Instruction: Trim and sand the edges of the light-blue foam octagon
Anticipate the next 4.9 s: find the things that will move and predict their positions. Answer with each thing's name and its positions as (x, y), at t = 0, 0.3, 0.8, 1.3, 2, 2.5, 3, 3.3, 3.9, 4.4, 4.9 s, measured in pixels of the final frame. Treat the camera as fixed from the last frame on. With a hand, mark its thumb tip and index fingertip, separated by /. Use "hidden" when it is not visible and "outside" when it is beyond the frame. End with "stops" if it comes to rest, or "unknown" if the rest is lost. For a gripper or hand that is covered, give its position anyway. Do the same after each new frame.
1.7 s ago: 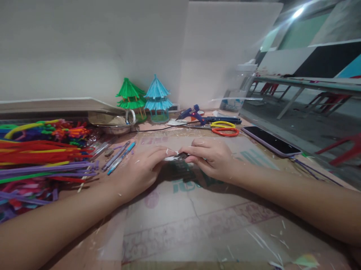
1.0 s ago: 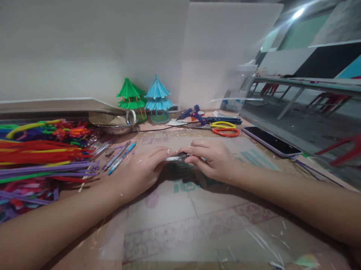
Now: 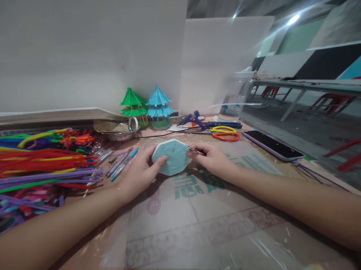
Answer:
small dark thread snips: (196, 151) (197, 150) (193, 143) (187, 150) (186, 150) (186, 151) (186, 150) (185, 151) stops
left hand: (166, 156)/(164, 156) (166, 154)/(165, 145) (163, 160)/(167, 155) (163, 161)/(167, 157) (161, 162)/(167, 157) (162, 161)/(168, 156) (161, 162)/(167, 156) (161, 162)/(167, 155) (163, 165)/(166, 165) (164, 165)/(168, 161) (164, 164)/(168, 161)
right hand: (185, 153)/(189, 159) (187, 151)/(190, 158) (195, 147)/(184, 139) (193, 152)/(182, 147) (192, 153)/(183, 147) (192, 152)/(182, 148) (192, 152)/(182, 147) (191, 153)/(182, 148) (191, 156)/(180, 152) stops

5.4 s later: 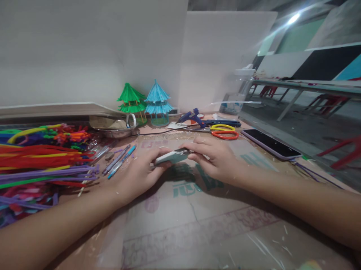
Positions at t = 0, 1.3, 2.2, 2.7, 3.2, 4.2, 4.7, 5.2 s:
small dark thread snips: (184, 151) (182, 154) (185, 153) (183, 155) (182, 157) (182, 156) (181, 157) (179, 160)
left hand: (167, 162)/(171, 158) (158, 157)/(169, 152) (157, 155)/(169, 150) (158, 157)/(169, 152) (158, 157)/(170, 152) (159, 157)/(170, 152) (160, 158)/(171, 153) (158, 160)/(171, 155)
right hand: (189, 154)/(179, 148) (187, 158)/(180, 152) (188, 156)/(180, 152) (188, 158)/(180, 152) (187, 159)/(178, 154) (188, 159)/(179, 153) (187, 161)/(178, 154) (186, 163)/(176, 156)

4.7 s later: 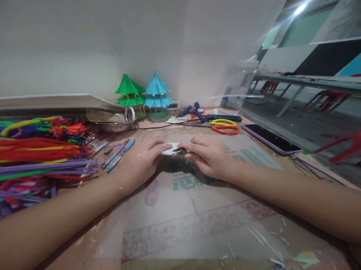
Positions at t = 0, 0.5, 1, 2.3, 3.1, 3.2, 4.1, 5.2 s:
light-blue foam octagon: (171, 149) (172, 150) (173, 148) (189, 125) (207, 89) (200, 104) (183, 107) (210, 75)
small dark thread snips: (180, 151) (178, 154) (186, 141) (212, 109) (240, 85) (227, 98) hidden (242, 71)
left hand: (159, 152)/(171, 147) (158, 154)/(171, 149) (161, 153)/(171, 145) (151, 158)/(157, 150) (220, 153)/(218, 145) (282, 247)/(261, 233) (243, 155)/(252, 133) (307, 258)/(302, 260)
right hand: (187, 154)/(178, 148) (186, 156)/(176, 150) (189, 148)/(181, 140) (201, 111)/(204, 127) (230, 85)/(224, 96) (219, 97)/(217, 106) (199, 113)/(190, 116) (226, 75)/(236, 86)

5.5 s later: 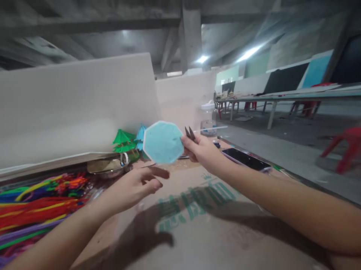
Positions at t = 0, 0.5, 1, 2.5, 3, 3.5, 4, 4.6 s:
light-blue foam octagon: (164, 143) (147, 171) (150, 182) (152, 183) (153, 185) (156, 188) (157, 189) (153, 179)
small dark thread snips: (191, 135) (179, 155) (166, 165) (165, 176) (162, 180) (160, 184) (162, 183) (183, 162)
left hand: (169, 179)/(170, 180) (135, 173)/(139, 172) (141, 183)/(144, 184) (146, 187)/(149, 186) (150, 187)/(154, 184) (153, 192)/(160, 179) (153, 192)/(160, 184) (150, 183)/(152, 174)
right hand: (177, 135)/(187, 145) (165, 165)/(164, 164) (171, 174)/(159, 158) (171, 176)/(156, 169) (169, 181)/(153, 171) (166, 189)/(154, 177) (168, 183)/(158, 177) (166, 168)/(177, 176)

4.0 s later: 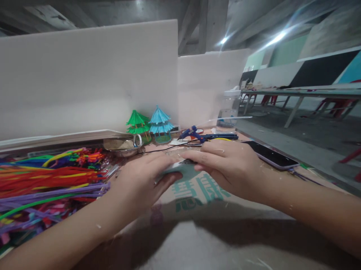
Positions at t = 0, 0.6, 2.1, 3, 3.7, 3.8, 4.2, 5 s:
light-blue foam octagon: (179, 168) (178, 157) (175, 159) (175, 158) (173, 153) (173, 153) (173, 154) (171, 166)
small dark thread snips: (188, 162) (214, 143) (196, 143) (196, 144) (197, 142) (197, 142) (197, 143) (192, 157)
left hand: (176, 171)/(182, 164) (177, 160)/(174, 153) (165, 163)/(170, 164) (164, 164)/(167, 166) (162, 159)/(164, 161) (163, 159)/(164, 163) (162, 160)/(159, 166) (166, 171)/(166, 167)
right hand: (197, 163)/(182, 157) (194, 148)/(203, 158) (203, 149)/(189, 141) (203, 148)/(189, 143) (204, 146)/(190, 140) (203, 147)/(189, 140) (203, 145)/(189, 142) (191, 159)/(187, 156)

